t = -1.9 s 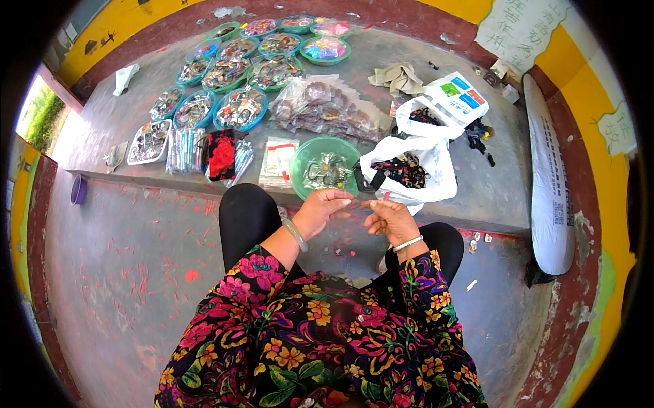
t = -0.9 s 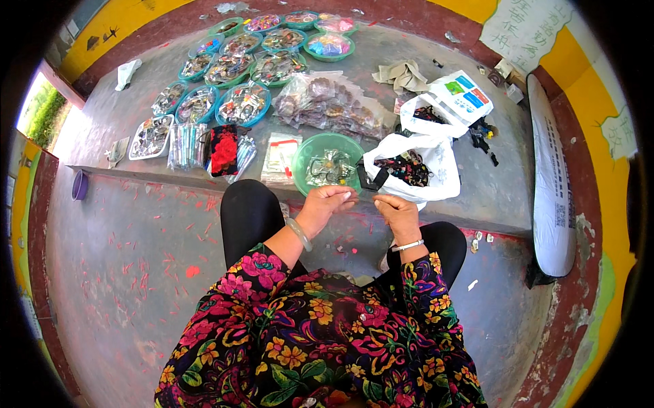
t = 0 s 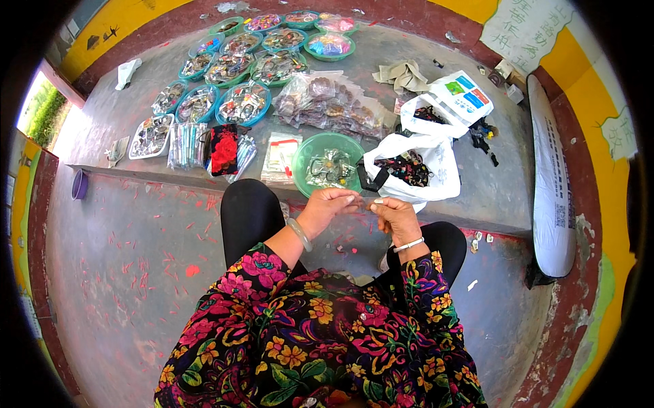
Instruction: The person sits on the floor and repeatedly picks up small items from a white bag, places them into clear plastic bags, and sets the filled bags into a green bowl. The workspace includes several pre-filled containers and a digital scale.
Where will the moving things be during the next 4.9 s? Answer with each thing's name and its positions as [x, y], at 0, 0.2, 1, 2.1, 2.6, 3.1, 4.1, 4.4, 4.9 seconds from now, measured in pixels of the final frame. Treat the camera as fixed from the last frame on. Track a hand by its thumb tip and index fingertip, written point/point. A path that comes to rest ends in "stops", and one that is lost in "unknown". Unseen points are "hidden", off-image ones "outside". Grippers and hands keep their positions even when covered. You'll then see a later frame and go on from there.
small clear plastic bag: [364, 203] [365, 202] [364, 212] [360, 213] [362, 212] [364, 206] [359, 203] [348, 199] [353, 180]
left hand: [348, 197]/[356, 195] [348, 197]/[356, 195] [354, 209]/[363, 213] [351, 212]/[353, 217] [358, 212]/[363, 216] [357, 207]/[363, 209] [358, 212]/[360, 206] [348, 200]/[354, 203] [353, 181]/[359, 185]
right hand: [374, 205]/[372, 205] [376, 203]/[373, 203] [369, 216]/[369, 214] [365, 218]/[366, 217] [366, 218]/[366, 216] [368, 212]/[367, 210] [370, 213]/[368, 193] [357, 225]/[348, 197] [364, 204]/[357, 175]

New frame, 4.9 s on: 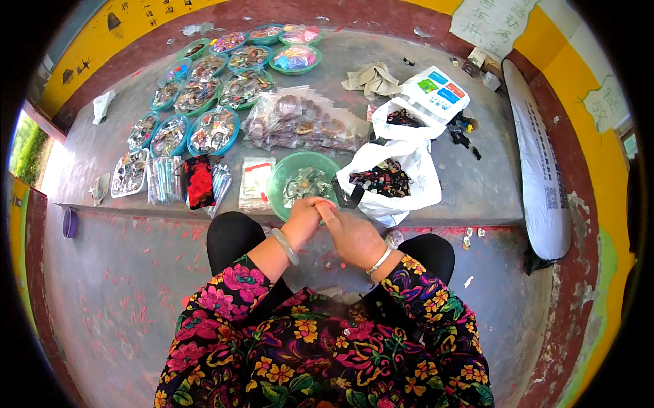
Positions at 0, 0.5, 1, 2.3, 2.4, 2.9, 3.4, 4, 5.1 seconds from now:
hair tie with ornament: hidden hidden hidden [373, 187] [371, 189] [337, 192] [342, 196] [335, 198] [337, 194]
left hand: [327, 204]/[334, 207] [323, 203]/[330, 201] [326, 206]/[332, 206] [329, 204]/[335, 204] [330, 205]/[336, 204] [334, 205]/[334, 208] [333, 206]/[335, 209] [339, 204]/[344, 209] [340, 205]/[344, 206]
right hand: [339, 228]/[328, 201] [384, 192]/[380, 192] [372, 231]/[360, 229] [377, 177]/[373, 182] [377, 179]/[372, 182] [345, 194]/[340, 192] [346, 201]/[344, 199] [342, 195]/[334, 181] [350, 197]/[338, 179]

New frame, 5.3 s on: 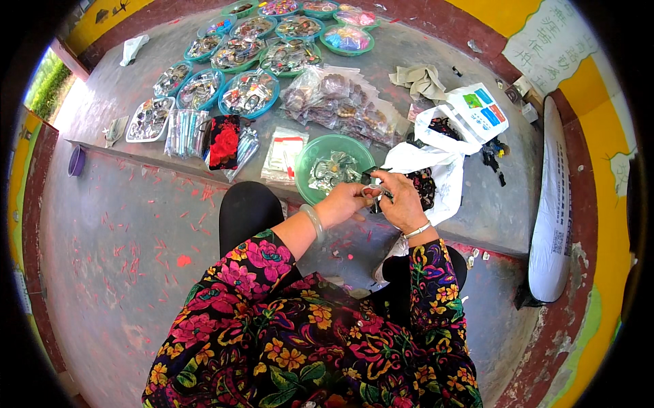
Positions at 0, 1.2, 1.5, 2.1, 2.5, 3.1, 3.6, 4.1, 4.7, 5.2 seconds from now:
right hand: [385, 196]/[378, 175] [375, 199]/[374, 169] [380, 198]/[379, 166] [374, 205]/[372, 166] [383, 198]/[381, 165] [389, 185]/[388, 178] [390, 186]/[390, 182] [384, 194]/[384, 190] [389, 187]/[391, 182] [391, 186]/[393, 183]

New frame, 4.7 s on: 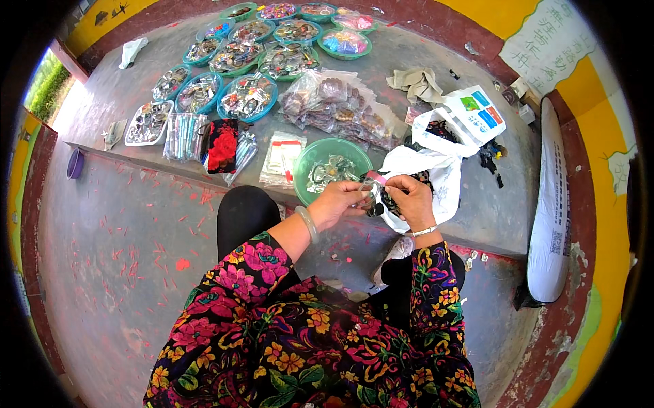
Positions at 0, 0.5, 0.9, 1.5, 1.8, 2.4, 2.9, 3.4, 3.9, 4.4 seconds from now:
right hand: [387, 191]/[389, 185] [389, 189]/[391, 186] [384, 193]/[382, 188] [379, 201]/[377, 193] [377, 205]/[374, 198] [379, 200]/[376, 190] [371, 186]/[370, 181] [392, 174]/[389, 175] [386, 177]/[382, 178] [375, 184]/[374, 183]

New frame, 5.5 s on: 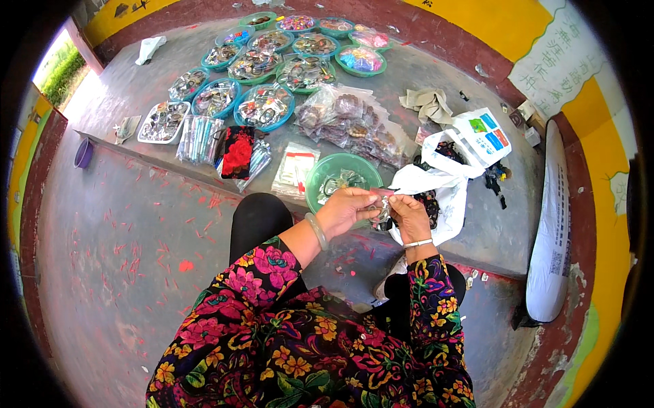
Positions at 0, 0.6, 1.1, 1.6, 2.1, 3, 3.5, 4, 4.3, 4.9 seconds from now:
small clear plastic bag: [380, 205] [375, 208] [375, 212] [373, 214] [373, 215] [376, 213] [377, 211] [352, 203] [350, 209] [344, 240]
hair tie with ornament: [380, 211] hidden hidden hidden hidden hidden hidden [353, 206] [349, 212] [345, 242]
left hand: [371, 196]/[377, 197] [374, 203]/[379, 206] [375, 211]/[378, 213] [375, 215]/[377, 213] [376, 216]/[377, 213] [376, 210]/[378, 211] [375, 206]/[380, 210] [352, 193]/[359, 194] [345, 197]/[352, 199] [340, 226]/[347, 227]
right hand: [393, 197]/[388, 198] [380, 203]/[381, 198] [381, 208]/[381, 206] [380, 209]/[381, 208] [381, 210]/[383, 209] [385, 207]/[387, 207] [388, 205]/[389, 203] [409, 209]/[408, 209] [371, 252]/[372, 250] [356, 274]/[359, 263]

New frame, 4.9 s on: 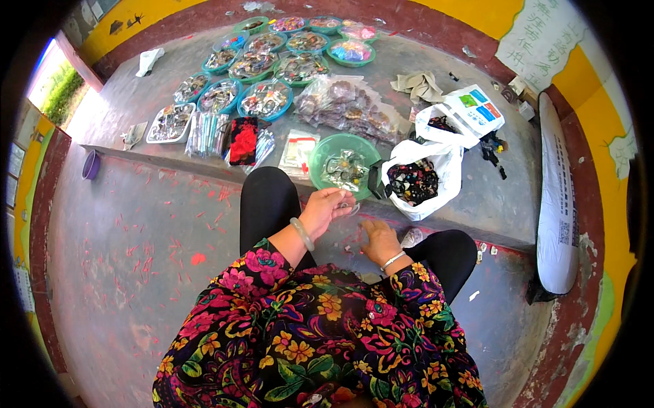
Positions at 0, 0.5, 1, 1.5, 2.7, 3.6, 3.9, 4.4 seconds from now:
small clear plastic bag: [347, 205] [346, 199] [347, 199] [355, 205] [365, 220] stops
hair tie with ornament: [348, 207] [346, 201] [347, 201] [353, 206] [365, 222] stops
left hand: [342, 192]/[349, 193] [341, 187]/[347, 187] [341, 187]/[348, 188] [348, 189]/[355, 192] [362, 205]/[368, 204] [362, 202]/[366, 206] [359, 199]/[363, 201] [364, 205]/[367, 207]
right hand: [362, 240]/[364, 229] [377, 233]/[373, 229] [377, 229]/[374, 212] [376, 214]/[374, 208] [375, 211]/[371, 202] [378, 210]/[373, 207] [378, 203]/[375, 197] [374, 209]/[374, 206]

